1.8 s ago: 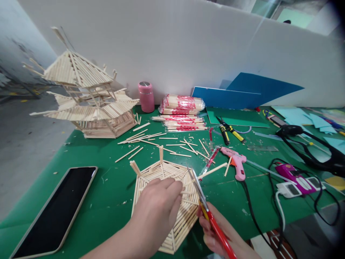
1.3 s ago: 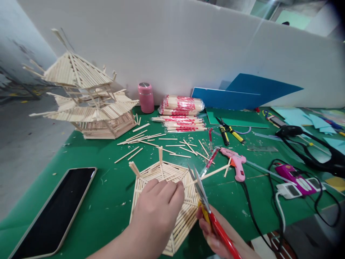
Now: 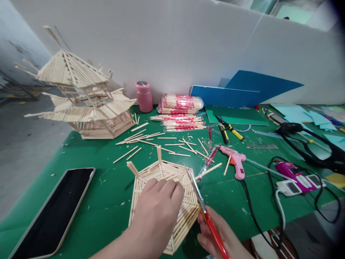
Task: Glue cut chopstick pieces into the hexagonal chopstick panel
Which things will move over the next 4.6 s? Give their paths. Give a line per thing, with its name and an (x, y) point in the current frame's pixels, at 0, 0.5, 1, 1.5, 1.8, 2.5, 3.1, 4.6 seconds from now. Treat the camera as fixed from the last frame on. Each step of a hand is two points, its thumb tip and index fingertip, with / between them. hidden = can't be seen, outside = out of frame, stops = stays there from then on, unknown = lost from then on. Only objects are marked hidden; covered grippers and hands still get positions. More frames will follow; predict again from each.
scissors with red and yellow handles: (204, 212) (204, 211) (204, 211) (203, 210) (207, 204) (228, 190) (228, 187) (228, 187)
long wooden chopstick: (201, 176) (202, 175) (201, 179) (202, 175) (196, 170) (193, 187) (180, 200) hidden
left hand: (177, 194)/(183, 193) (178, 195)/(188, 186) (175, 199)/(188, 192) (176, 193)/(187, 192) (180, 185)/(186, 192) (182, 198)/(185, 210) (180, 202)/(179, 217) (174, 185)/(174, 187)

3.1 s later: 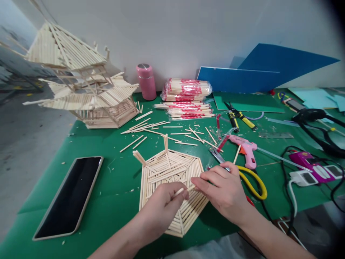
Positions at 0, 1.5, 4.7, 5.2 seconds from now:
bunch of cut chopstick pieces: hidden (175, 185) (171, 175) (172, 175)
left hand: (188, 191)/(188, 205) (182, 174)/(182, 176) (164, 186)/(168, 179) (164, 185)/(168, 182)
right hand: (198, 185)/(193, 182) (194, 167)/(191, 170) (208, 217)/(198, 206) (182, 179)/(182, 177)

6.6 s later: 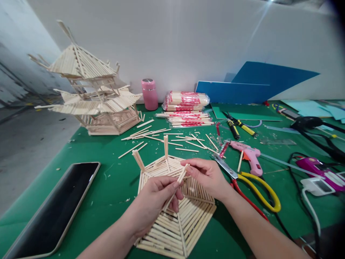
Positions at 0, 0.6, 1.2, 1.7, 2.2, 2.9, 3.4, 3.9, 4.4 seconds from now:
bunch of cut chopstick pieces: (177, 184) (161, 168) (169, 174) (161, 167) (181, 175) (181, 180) (184, 188) (186, 179) (196, 170)
left hand: (183, 182)/(185, 196) (166, 172)/(169, 176) (170, 177)/(173, 184) (160, 176)/(167, 176) (185, 174)/(187, 182) (186, 180)/(190, 190) (191, 186)/(194, 190) (191, 184)/(195, 194) (181, 177)/(185, 175)
right hand: (186, 170)/(179, 166) (185, 177)/(186, 181) (189, 177)/(190, 180) (200, 167)/(194, 171) (189, 161)/(190, 151) (183, 172)/(185, 182) (196, 161)/(189, 159) (184, 171)/(182, 180) (200, 168)/(198, 176)

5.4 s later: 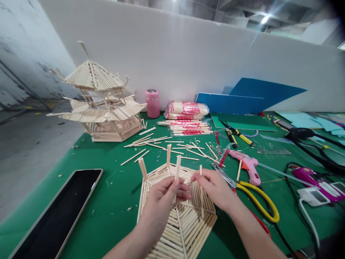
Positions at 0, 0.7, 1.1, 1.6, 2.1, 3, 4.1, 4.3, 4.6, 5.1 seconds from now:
pink hot glue gun: (247, 163) (247, 163) (247, 163) (247, 159) (293, 136) (246, 162) (217, 159) (218, 159) (218, 159) (240, 177)
bunch of cut chopstick pieces: (177, 176) (195, 181) (193, 175) (191, 172) (187, 169) (188, 170) (195, 183) (195, 182) (194, 182) (183, 173)
single cut chopstick piece: (202, 191) (197, 196) (193, 199) stops
clear and red chopstick wrapper: (224, 158) (224, 158) (224, 158) (224, 158) (236, 141) (231, 142) stops
left hand: (183, 179)/(186, 183) (199, 198)/(199, 213) (191, 192)/(195, 200) (189, 188)/(192, 195) (186, 185)/(188, 192) (185, 184)/(190, 194) (194, 194)/(197, 212) (192, 193)/(191, 209) (190, 192)/(188, 208) (178, 181)/(184, 188)
right hand: (196, 174)/(192, 183) (194, 170)/(192, 180) (234, 166)/(230, 167) (251, 169)/(252, 171) (287, 151)/(288, 149) (242, 183)/(239, 173) (198, 173)/(202, 174) (198, 173)/(201, 175) (198, 174)/(201, 173) (228, 192)/(224, 187)

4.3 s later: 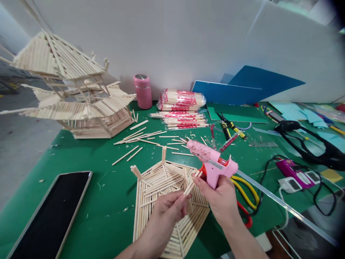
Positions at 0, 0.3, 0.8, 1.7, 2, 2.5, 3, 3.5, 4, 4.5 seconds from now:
pink hot glue gun: (215, 162) (215, 162) (235, 181) (230, 188) (231, 190) (232, 193) (227, 194) (222, 199) (229, 195) (222, 200)
bunch of cut chopstick pieces: (191, 186) (190, 185) (179, 175) stops
left hand: (188, 197)/(188, 212) (187, 196)/(185, 212) (174, 185)/(180, 190) (176, 187)/(180, 190) (176, 187)/(178, 198) (174, 190)/(173, 200) (175, 190)/(175, 200) stops
right hand: (195, 177)/(198, 178) (195, 178)/(198, 176) (223, 196)/(219, 188) (218, 202)/(217, 191) (218, 205)/(218, 191) (220, 207)/(218, 192) (218, 211)/(218, 198) (218, 219)/(214, 204) (220, 211)/(218, 198) (215, 218)/(214, 201)

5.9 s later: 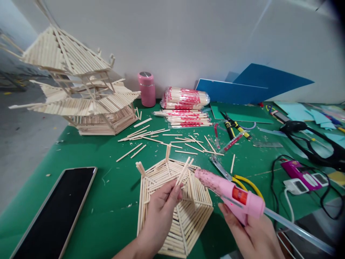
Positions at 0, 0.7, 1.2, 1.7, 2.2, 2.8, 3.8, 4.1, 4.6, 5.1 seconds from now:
pink hot glue gun: (233, 195) (233, 193) (246, 178) (237, 158) (237, 162) stops
bunch of cut chopstick pieces: (184, 173) (186, 174) (188, 176) (189, 176) (196, 182) (198, 186) (199, 187) (193, 179) (191, 172) (195, 170)
left hand: (180, 189)/(183, 195) (185, 189)/(187, 191) (186, 190)/(189, 194) (186, 189)/(189, 193) (193, 197)/(195, 201) (195, 200)/(198, 206) (196, 202)/(199, 207) (192, 194)/(195, 198) (190, 188)/(191, 184) (193, 193)/(193, 182)
right hand: (223, 210)/(220, 201) (224, 211)/(220, 199) (234, 190)/(230, 186) (237, 166)/(238, 169) (204, 185)/(195, 175) (201, 187)/(193, 181) (201, 188)/(194, 187) (198, 188)/(188, 175) (187, 186)/(180, 179) (194, 182)/(195, 192)

